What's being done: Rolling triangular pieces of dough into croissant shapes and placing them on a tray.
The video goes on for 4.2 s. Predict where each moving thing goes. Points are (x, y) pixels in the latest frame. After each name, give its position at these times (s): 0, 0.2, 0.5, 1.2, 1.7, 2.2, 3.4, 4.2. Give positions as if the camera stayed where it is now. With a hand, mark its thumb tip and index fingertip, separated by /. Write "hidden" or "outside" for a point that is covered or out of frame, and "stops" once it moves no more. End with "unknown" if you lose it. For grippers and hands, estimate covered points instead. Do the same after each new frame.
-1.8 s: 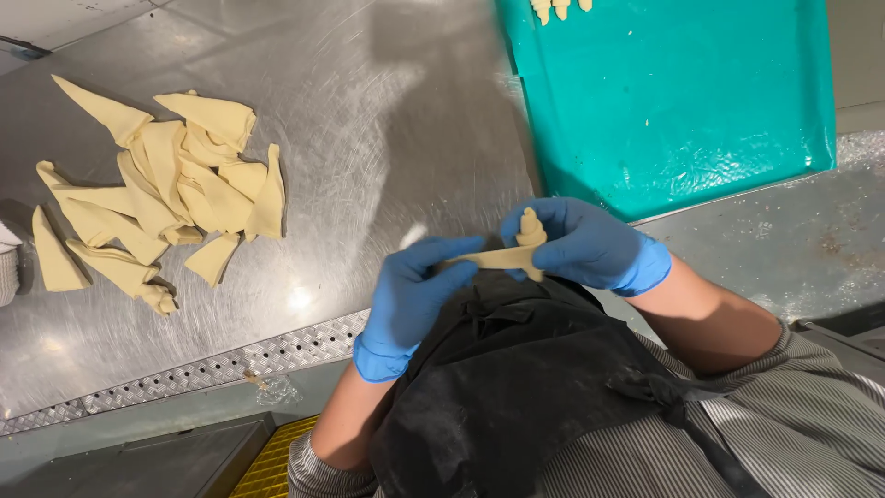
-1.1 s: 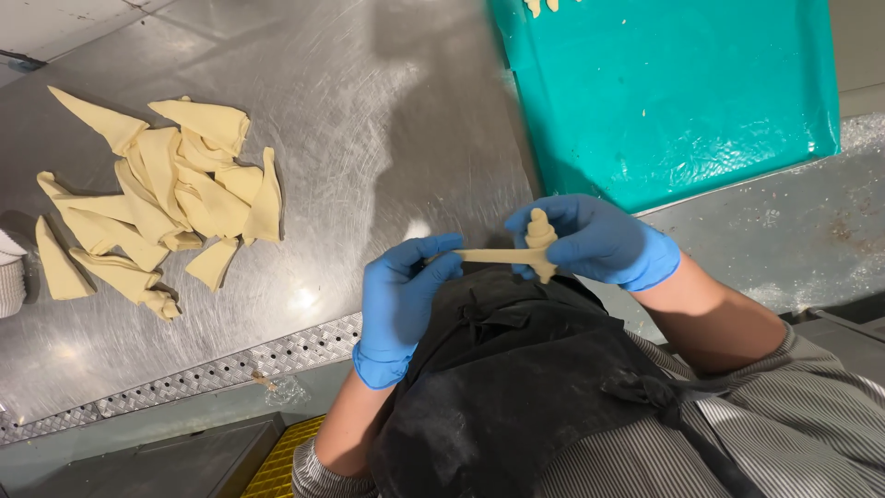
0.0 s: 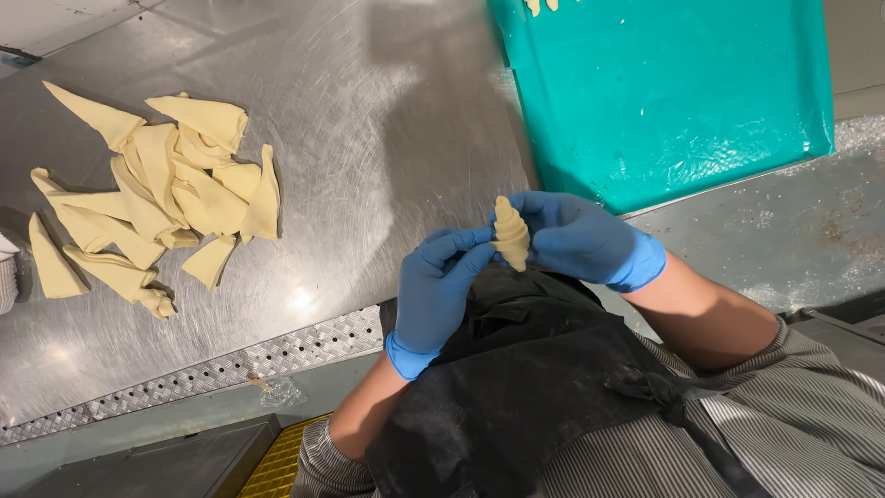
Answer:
croissant dough piece: (510, 234) (511, 230) (494, 253) outside outside outside outside hidden
croissant dough piece: (261, 202) (261, 202) (261, 202) (261, 202) (261, 202) (273, 206) (417, 240) (449, 203)
croissant dough piece: hidden hidden hidden hidden hidden hidden (419, 251) (287, 234)
left hand: (487, 251)/(492, 232) (482, 251)/(488, 229) (478, 252)/(471, 227) (446, 193)/(438, 166) (369, 187)/(337, 173) (278, 237)/(249, 224) (388, 264)/(396, 250) (435, 211)/(449, 195)
right hand: (537, 241)/(494, 215) (532, 233)/(500, 211) (523, 247)/(484, 231) outside outside (593, 105)/(606, 67) (430, 246)/(421, 223) (466, 224)/(457, 196)

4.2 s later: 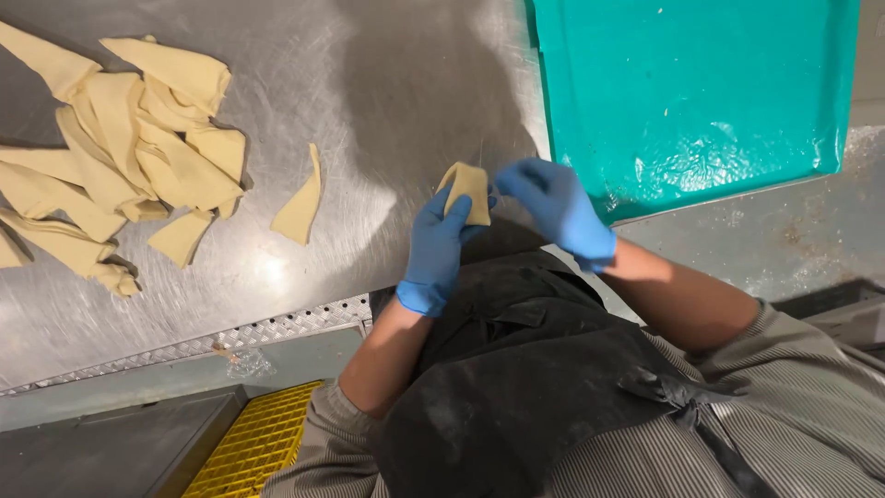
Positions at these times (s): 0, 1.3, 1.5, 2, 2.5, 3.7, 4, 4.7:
croissant dough piece: (469, 191) (453, 151) (453, 156) (464, 166) (465, 165) (453, 192) (469, 221) (510, 262)
left hand: (462, 198)/(473, 183) (503, 269)/(501, 212) (502, 265)/(501, 210) (477, 226)/(469, 217) (482, 251)/(486, 216) (430, 233)/(401, 203) (449, 247)/(449, 239) (445, 310)/(447, 287)
right hand: (496, 214)/(489, 185) (412, 81)/(415, 79) (405, 64)/(412, 70) (497, 222)/(492, 205) (500, 251)/(490, 216) (447, 200)/(446, 192) (479, 221)/(462, 206) (525, 267)/(495, 244)

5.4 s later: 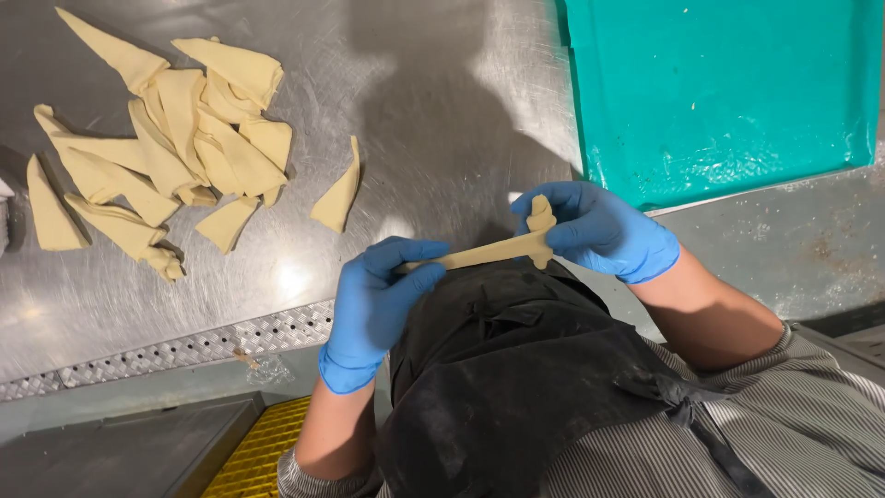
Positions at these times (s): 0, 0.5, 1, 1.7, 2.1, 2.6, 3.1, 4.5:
croissant dough piece: (535, 237) (504, 231) (501, 219) (474, 217) (504, 214) (547, 182) (599, 110) outside
left hand: (440, 270)/(444, 249) (439, 242)/(444, 221) (417, 215)/(424, 202) (427, 222)/(428, 210) (469, 215)/(478, 201) (515, 184)/(521, 167) (573, 140)/(577, 86) (522, 116)/(502, 81)
right hand: (551, 241)/(520, 217) (515, 250)/(485, 216) (511, 227)/(487, 200) (488, 229)/(468, 197) (521, 221)/(499, 188) (569, 188)/(537, 165) (616, 116)/(585, 101) outside

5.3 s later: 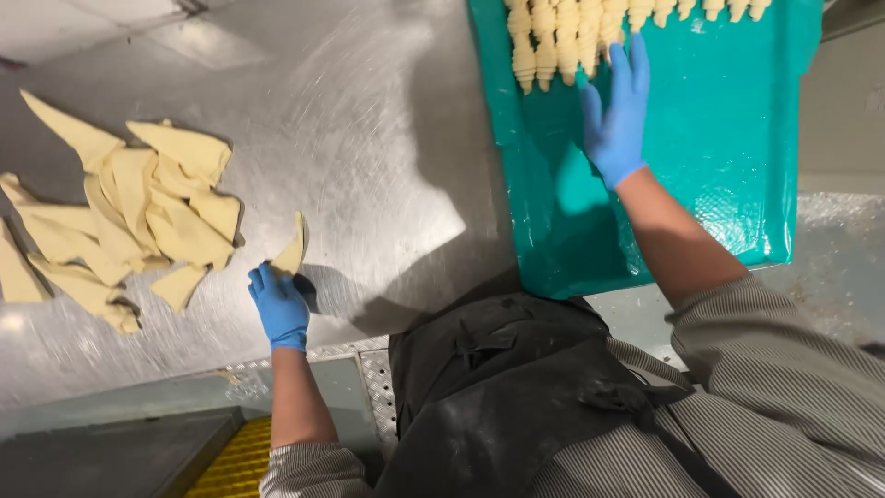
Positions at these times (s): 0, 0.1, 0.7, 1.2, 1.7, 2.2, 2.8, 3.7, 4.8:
croissant dough piece: (290, 253) (283, 259) (379, 261) (392, 249) (390, 217) (391, 234) (392, 237) (384, 248) (361, 348)
left hand: (283, 282)/(257, 266) (282, 282)/(263, 264) (373, 280)/(378, 264) (424, 315)/(420, 276) (433, 320)/(428, 272) (400, 302)/(395, 280) (393, 296)/(394, 275) (366, 275)/(346, 242) (312, 372)/(327, 347)
right hand: (587, 91)/(615, 46) (578, 121)/(596, 81) (386, 228)/(374, 229) (386, 242)/(385, 234) (377, 153)/(381, 154) (401, 292)/(397, 277) (420, 289)/(405, 276) (398, 299)/(383, 271) (400, 336)/(391, 304)

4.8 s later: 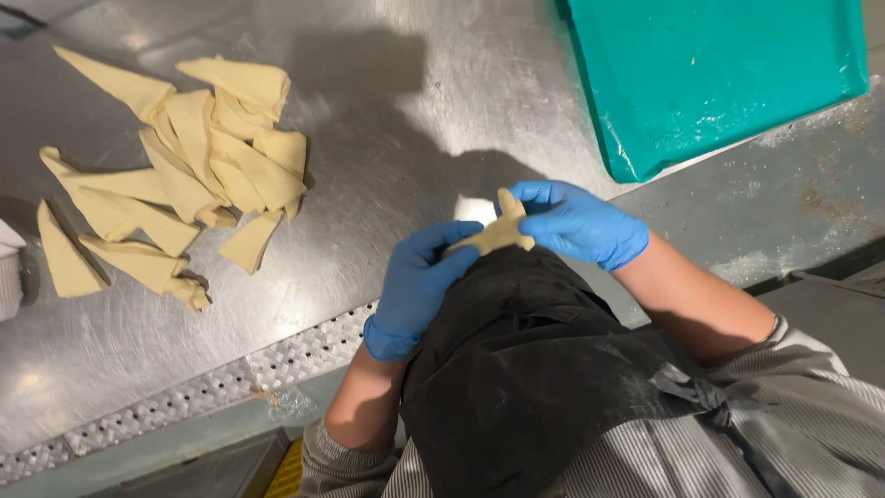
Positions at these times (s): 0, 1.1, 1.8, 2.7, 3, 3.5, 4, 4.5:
croissant dough piece: (505, 228) (573, 230) (720, 198) (676, 201) (672, 204) (649, 197) (642, 179) outside
left hand: (467, 253)/(471, 231) (489, 245)/(496, 224) (622, 221)/(622, 200) (595, 235)/(598, 213) (606, 229)/(606, 212) (602, 216)/(611, 198) (602, 192)/(591, 153) (551, 167)/(533, 135)
right hand: (529, 223)/(508, 198) (580, 253)/(546, 224) (734, 208)/(675, 176) (688, 204)/(639, 173) (686, 207)/(631, 179) (662, 210)/(617, 179) (653, 174)/(610, 163) outside

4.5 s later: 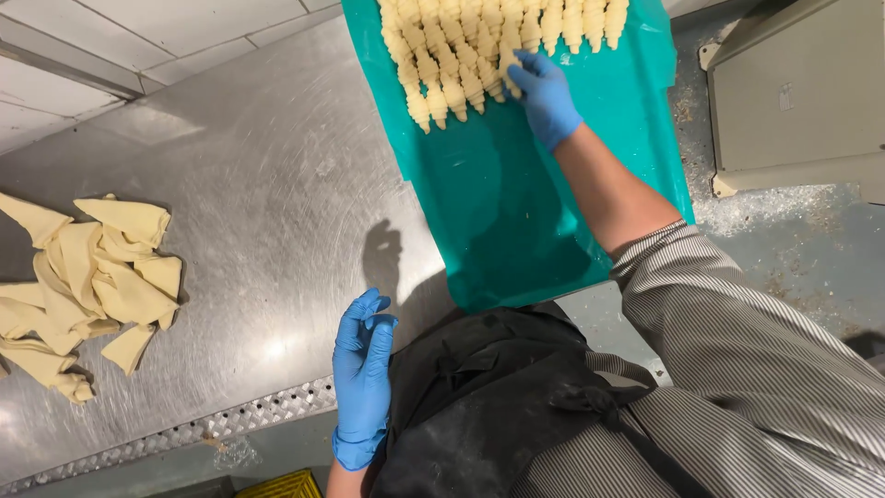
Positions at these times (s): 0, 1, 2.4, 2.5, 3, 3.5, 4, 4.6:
dough triangle: hidden hidden (258, 354) (272, 358) (311, 317) (351, 332) (357, 297) (351, 247)
dough triangle: hidden hidden (308, 329) (317, 330) (252, 308) (229, 294) stops
left hand: (384, 326)/(374, 294) (244, 317)/(227, 312) (276, 385)/(258, 359) (281, 388)/(270, 363) (205, 357)/(213, 338) (348, 337)/(358, 315) (370, 339)/(355, 316) (400, 356)/(389, 302)
right hand: (511, 67)/(511, 50) (504, 115)/(508, 92) (290, 384)/(273, 362) (303, 380)/(285, 365) (335, 329)/(333, 316) (359, 312)/(358, 302) (350, 293)/(347, 284) (323, 201)/(332, 197)

